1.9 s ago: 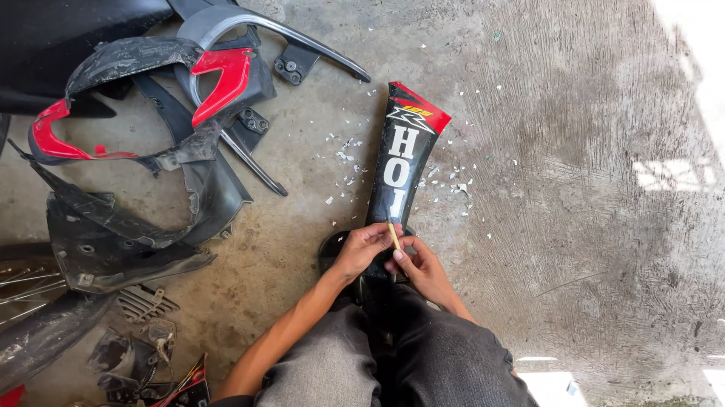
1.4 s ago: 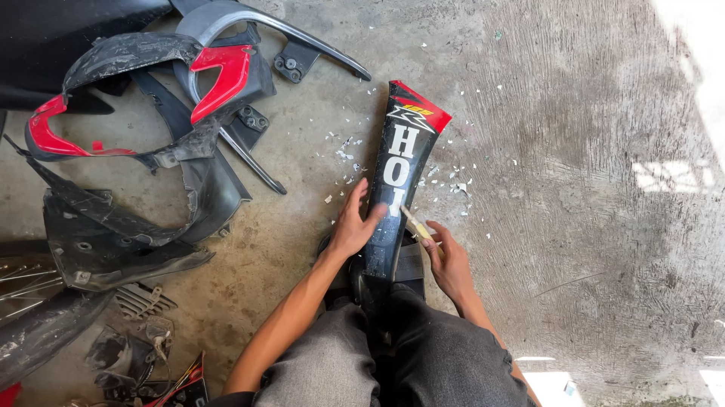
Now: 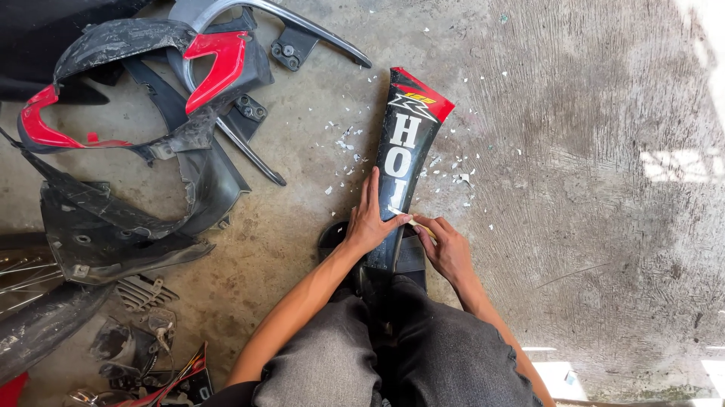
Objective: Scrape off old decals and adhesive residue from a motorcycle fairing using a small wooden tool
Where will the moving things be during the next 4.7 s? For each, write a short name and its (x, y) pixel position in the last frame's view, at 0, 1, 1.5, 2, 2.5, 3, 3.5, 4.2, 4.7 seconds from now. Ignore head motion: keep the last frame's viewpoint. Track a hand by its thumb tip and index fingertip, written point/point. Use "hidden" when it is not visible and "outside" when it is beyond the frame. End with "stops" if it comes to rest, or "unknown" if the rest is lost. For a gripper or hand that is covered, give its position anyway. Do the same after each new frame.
small knife with pale yellow handle: (415, 223) (418, 224) (422, 220) (419, 218) (416, 224) (420, 222) (420, 214) (416, 209) (434, 198)
left hand: (409, 216)/(375, 166) (411, 218)/(376, 167) (415, 215)/(379, 163) (413, 211)/(379, 163) (413, 212)/(380, 163) (413, 216)/(379, 164) (412, 211)/(377, 164) (408, 206)/(378, 164) (397, 199)/(379, 166)
right hand: (418, 228)/(412, 219) (418, 229)/(414, 218) (421, 222)/(415, 213) (419, 221)/(414, 212) (414, 226)/(410, 218) (419, 225)/(414, 214) (420, 215)/(417, 211) (420, 210)/(413, 206) (436, 203)/(430, 193)

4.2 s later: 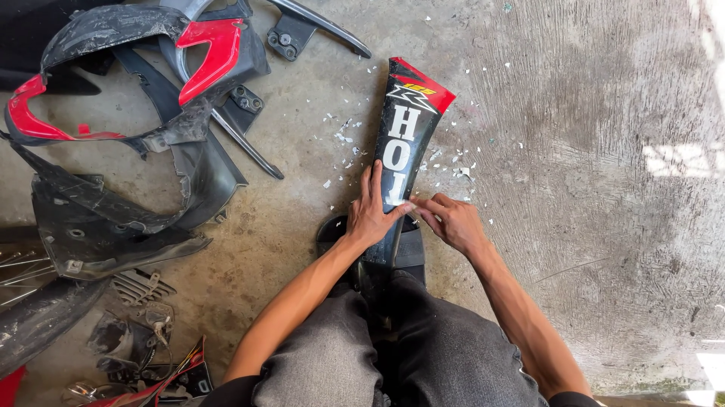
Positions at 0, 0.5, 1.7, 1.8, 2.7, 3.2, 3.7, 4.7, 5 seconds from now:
small knife with pale yellow handle: (417, 207) (435, 197) (418, 210) stops
right hand: (421, 209)/(413, 204) (437, 202)/(431, 191) (419, 213)/(413, 210) (418, 213)/(413, 209) (418, 213)/(413, 207) (418, 209)/(413, 207) (415, 211)/(409, 207) stops

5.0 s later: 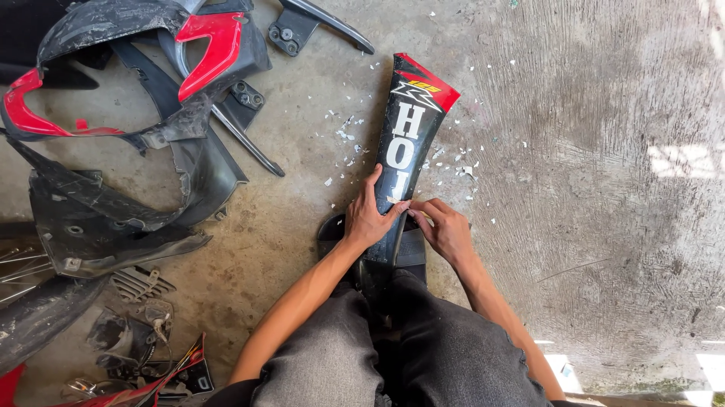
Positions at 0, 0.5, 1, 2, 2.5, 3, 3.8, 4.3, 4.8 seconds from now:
small knife with pale yellow handle: (416, 210) (417, 213) (413, 210) (389, 206) (442, 214) (430, 215) (427, 205) stops
left hand: (406, 203)/(381, 165) (406, 203)/(380, 168) (410, 207)/(377, 168) (408, 227)/(381, 175) (398, 201)/(399, 197) (401, 196)/(399, 193) (420, 208)/(393, 152) (416, 203)/(393, 155) (414, 201)/(393, 157)
right hand: (414, 213)/(409, 209) (409, 214)/(406, 210) (418, 208)/(410, 209) (402, 209)/(403, 197) (426, 211)/(423, 212) (416, 214)/(414, 214) (425, 208)/(422, 200) stops

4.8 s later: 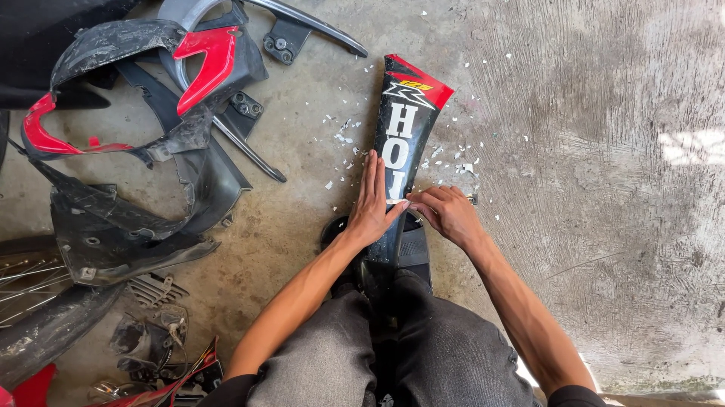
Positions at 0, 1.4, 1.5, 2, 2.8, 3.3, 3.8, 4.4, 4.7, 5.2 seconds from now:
small knife with pale yellow handle: (415, 201) (414, 201) (413, 201) (414, 201) (413, 200) (444, 194) (421, 210) stops
left hand: (406, 201)/(382, 159) (404, 198)/(382, 159) (405, 199)/(382, 159) (406, 199)/(382, 159) (406, 198)/(381, 158) (402, 202)/(400, 186) (396, 191)/(393, 193) (396, 189)/(393, 191) (398, 183)/(395, 186) (403, 192)/(397, 193)
right hand: (412, 204)/(411, 201) (410, 204)/(410, 202) (409, 204)/(410, 203) (409, 204)/(412, 200) (408, 205)/(410, 200) (445, 192)/(433, 191) (387, 224)/(423, 202) stops

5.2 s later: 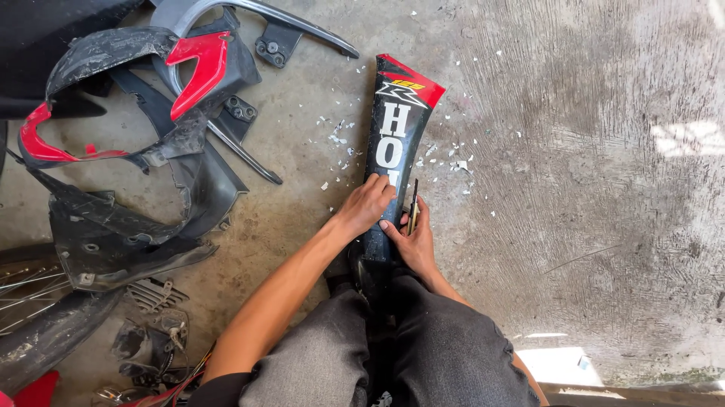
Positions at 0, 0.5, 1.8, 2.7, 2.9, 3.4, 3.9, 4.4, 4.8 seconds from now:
small knife with pale yellow handle: (413, 211) (412, 212) (412, 213) (415, 214) (416, 219) (370, 223) (364, 231) stops
black and red fairing with white lettering: (389, 157) (386, 157) (389, 158) (390, 159) (388, 160) (381, 158) (378, 167) stops
left hand: (395, 194)/(388, 195) (391, 191)/(385, 191) (394, 204)/(391, 195) (391, 193)/(385, 194) (368, 192)/(366, 182) (366, 208)/(367, 206) (362, 213)/(362, 214) stops
right hand: (382, 224)/(415, 200) (382, 224)/(415, 199) (382, 225)/(415, 200) (383, 227)/(417, 202) (402, 220)/(418, 197) (384, 207)/(383, 194) (386, 208)/(387, 208) (381, 204)/(383, 204) (377, 202)/(380, 199)

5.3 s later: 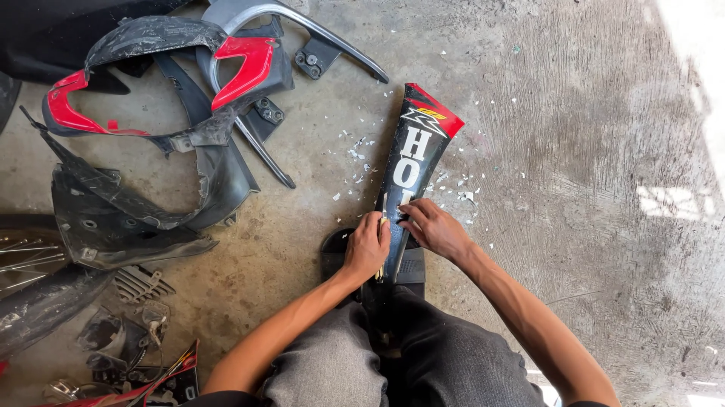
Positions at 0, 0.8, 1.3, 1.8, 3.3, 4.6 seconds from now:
right hand: (403, 221)/(403, 211) (401, 209)/(407, 208) (409, 208)/(409, 206) (407, 214)/(406, 213) (397, 205)/(403, 207) (397, 208)/(403, 206)

